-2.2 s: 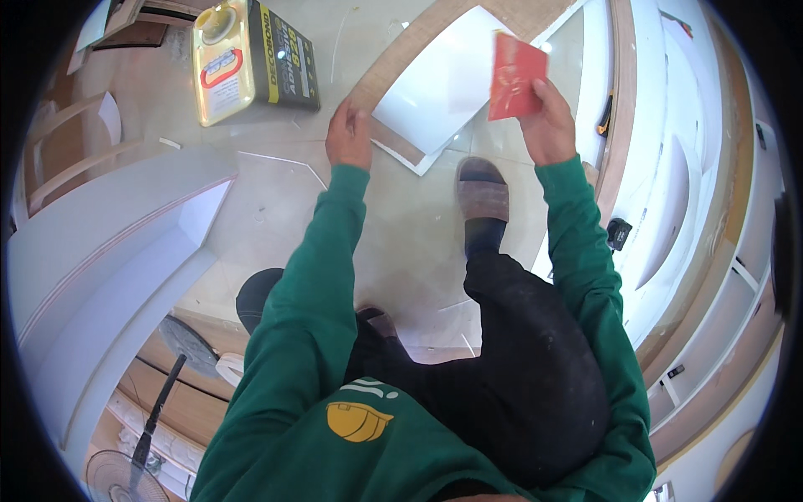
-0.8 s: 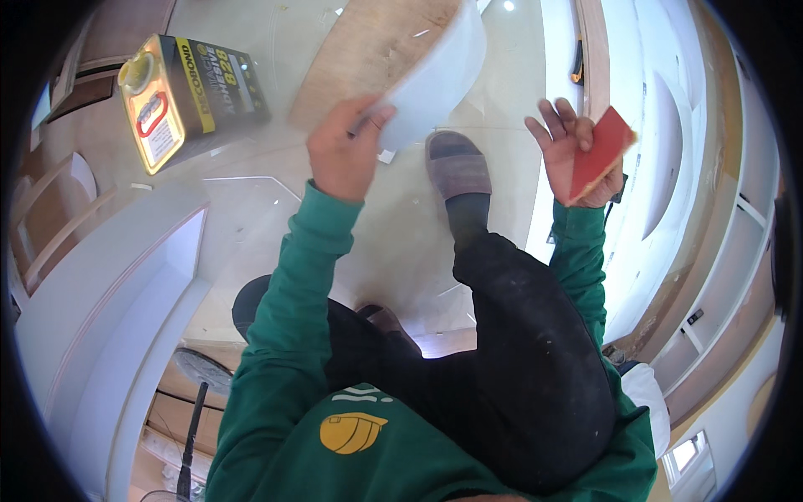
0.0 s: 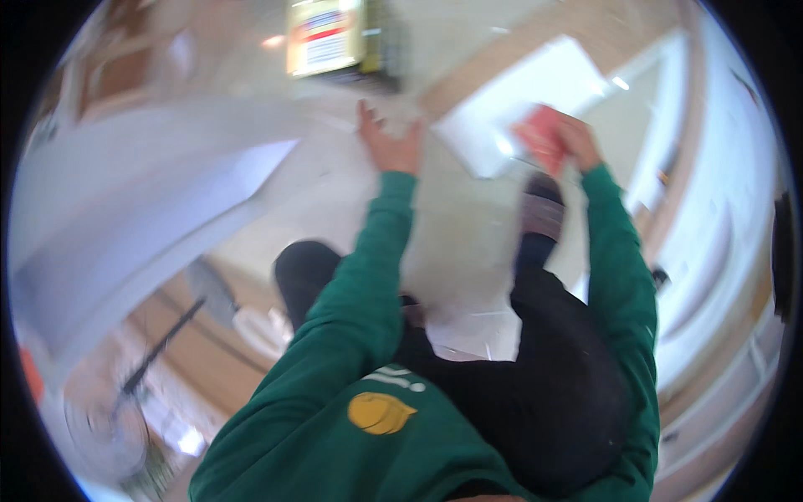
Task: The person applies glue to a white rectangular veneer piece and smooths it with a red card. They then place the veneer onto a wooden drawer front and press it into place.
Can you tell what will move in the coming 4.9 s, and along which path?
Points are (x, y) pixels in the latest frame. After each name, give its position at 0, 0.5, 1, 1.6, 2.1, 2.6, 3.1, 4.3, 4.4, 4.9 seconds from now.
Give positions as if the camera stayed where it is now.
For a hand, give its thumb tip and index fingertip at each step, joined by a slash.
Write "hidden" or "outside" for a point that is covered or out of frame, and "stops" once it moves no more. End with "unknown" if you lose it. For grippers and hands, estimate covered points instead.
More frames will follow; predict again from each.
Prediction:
red spreader card: (541, 137) (547, 134) (546, 117) (541, 111) (542, 106) (537, 96) (534, 98) (519, 103) (516, 102) (537, 102)
black and yellow adhesive can: (344, 40) (342, 35) (430, 115) (443, 110) (447, 113) (456, 112) (466, 109) (369, 21) (352, 27) (342, 65)
left hand: (422, 120)/(368, 103) (377, 42)/(297, 40) (418, 142)/(418, 81) (432, 128)/(451, 71) (422, 134)/(443, 74) (423, 134)/(444, 72) (433, 124)/(437, 59) (373, 53)/(304, 38) (372, 67)/(303, 57) (473, 146)/(443, 147)
right hand: (555, 125)/(543, 115) (562, 122)/(550, 118) (562, 117)/(553, 124) (558, 111)/(547, 120) (552, 106)/(551, 113) (543, 104)/(544, 95) (541, 111)/(531, 93) (532, 123)/(523, 105) (531, 122)/(522, 104) (551, 119)/(545, 102)

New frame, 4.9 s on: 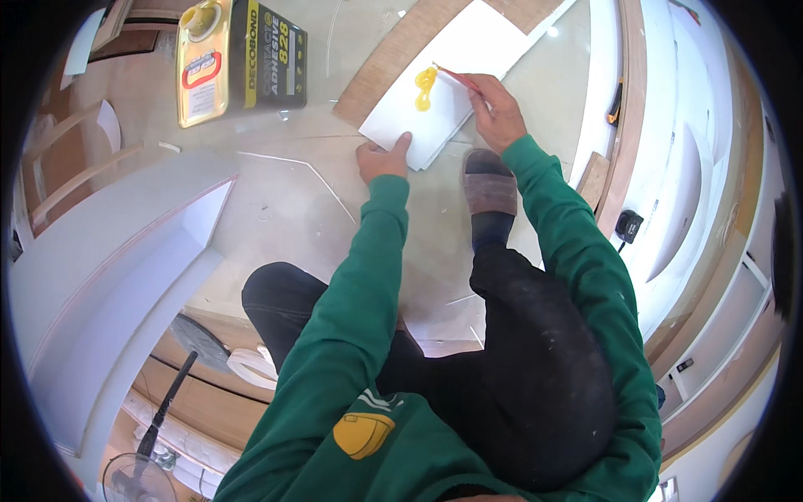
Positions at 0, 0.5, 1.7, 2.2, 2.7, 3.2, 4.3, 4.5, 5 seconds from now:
red spreader card: (457, 78) (465, 67) (404, 120) (427, 84) (394, 132) (390, 129) (409, 136) (416, 145) (444, 164)
left hand: (404, 138)/(375, 147) (421, 142)/(391, 154) (419, 142)/(397, 148) (420, 142)/(398, 147) (417, 143)/(400, 142) (414, 145)/(397, 139) (372, 140)/(375, 145) (375, 133)/(378, 139) (377, 133)/(377, 139)
right hand: (475, 91)/(465, 76) (481, 81)/(473, 65) (433, 126)/(406, 121) (451, 97)/(430, 84) (419, 142)/(395, 130) (416, 139)/(391, 128) (431, 146)/(412, 137) (441, 155)/(424, 148) (473, 167)/(455, 159)

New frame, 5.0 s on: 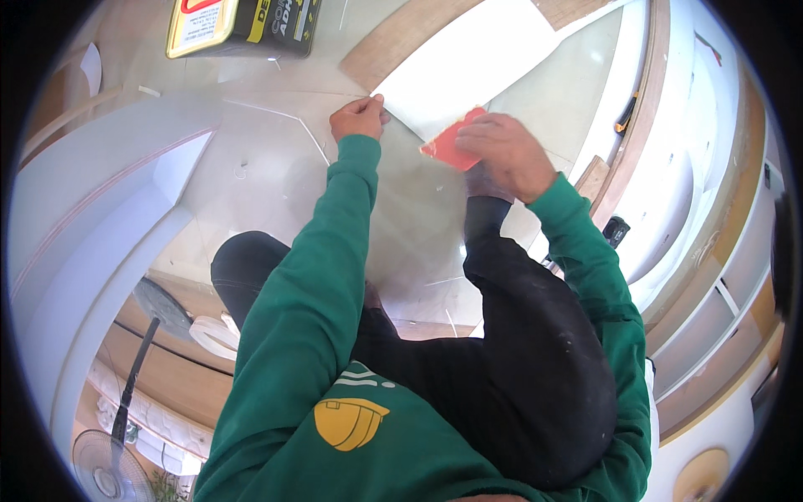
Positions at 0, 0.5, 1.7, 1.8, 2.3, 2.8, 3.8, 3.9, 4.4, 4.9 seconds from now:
red spreader card: (454, 141) (443, 61) (456, 47) (452, 45) (499, 105) (486, 25) (539, 79) (560, 36) (476, 24) (496, 93)
right hand: (485, 149)/(468, 137) (475, 73)/(451, 60) (483, 54)/(460, 44) (478, 53)/(456, 44) (528, 115)/(509, 102) (512, 36)/(491, 24) (562, 96)/(553, 75) (574, 64)/(567, 41) (501, 35)/(485, 24) (521, 101)/(501, 88)

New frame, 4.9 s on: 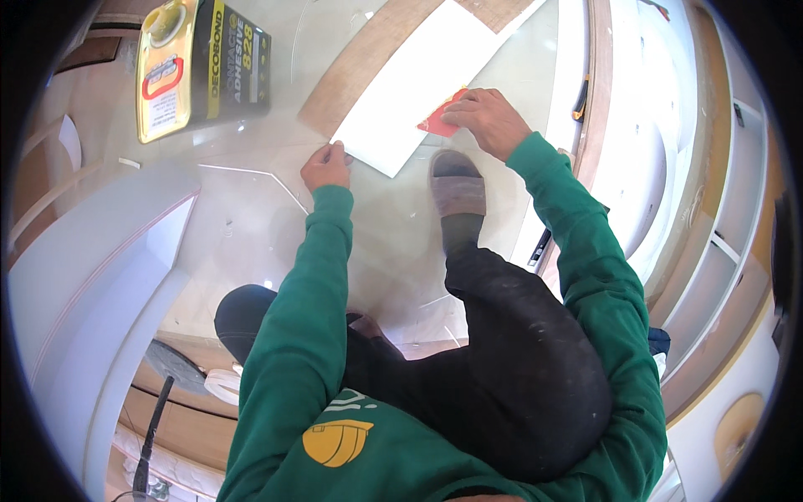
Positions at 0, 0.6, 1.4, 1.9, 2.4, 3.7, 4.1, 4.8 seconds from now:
red spreader card: (444, 114) (462, 63) (479, 32) (476, 26) (483, 19) (476, 57) (470, 29) (467, 31)
right hand: (470, 116)/(448, 108) (481, 81)/(470, 65) (495, 57)/(486, 41) (490, 43)/(481, 34) (493, 34)/(486, 27) (494, 85)/(481, 66) (487, 52)/(480, 38) (474, 51)/(467, 36)

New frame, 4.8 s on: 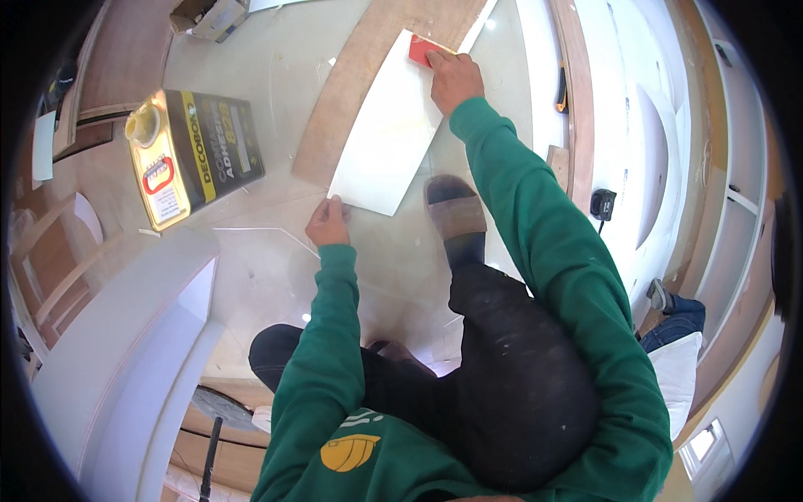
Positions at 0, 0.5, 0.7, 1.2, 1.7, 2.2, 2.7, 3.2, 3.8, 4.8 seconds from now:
red spreader card: (427, 51) (412, 40) (412, 39) (390, 166) (412, 182) (441, 51) (424, 80) (381, 197) (434, 92) (394, 247)
right hand: (439, 70)/(428, 56) (436, 57)/(425, 47) (434, 52)/(422, 42) (412, 178)/(398, 171) (436, 188)/(421, 180) (459, 59)/(451, 52) (448, 94)/(435, 83) (409, 206)/(392, 201) (458, 116)/(444, 101) (404, 250)/(387, 247)

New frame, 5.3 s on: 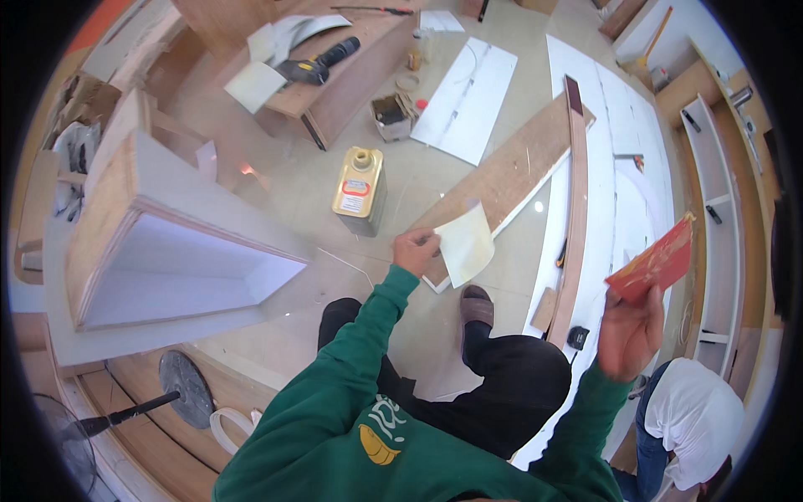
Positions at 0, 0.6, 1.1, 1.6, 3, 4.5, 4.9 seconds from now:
red spreader card: (652, 261) (581, 253) (553, 200) (513, 180) (56, 173) (79, 247) (66, 217)
white rectangular veneer piece: (465, 245) (398, 30) (309, 36) (307, 35) (307, 35) (307, 35) hidden
left hand: (432, 237)/(434, 235) (317, 28)/(326, 25) (302, 60)/(302, 61) (316, 82)/(316, 85) (184, 329)/(156, 335) (165, 319)/(168, 320) (169, 320)/(171, 321)
right hand: (655, 293)/(651, 257) (595, 276)/(588, 250) (570, 206)/(561, 195) (535, 200)/(527, 178) (62, 174)/(53, 169) (89, 234)/(85, 233) (74, 188)/(62, 209)

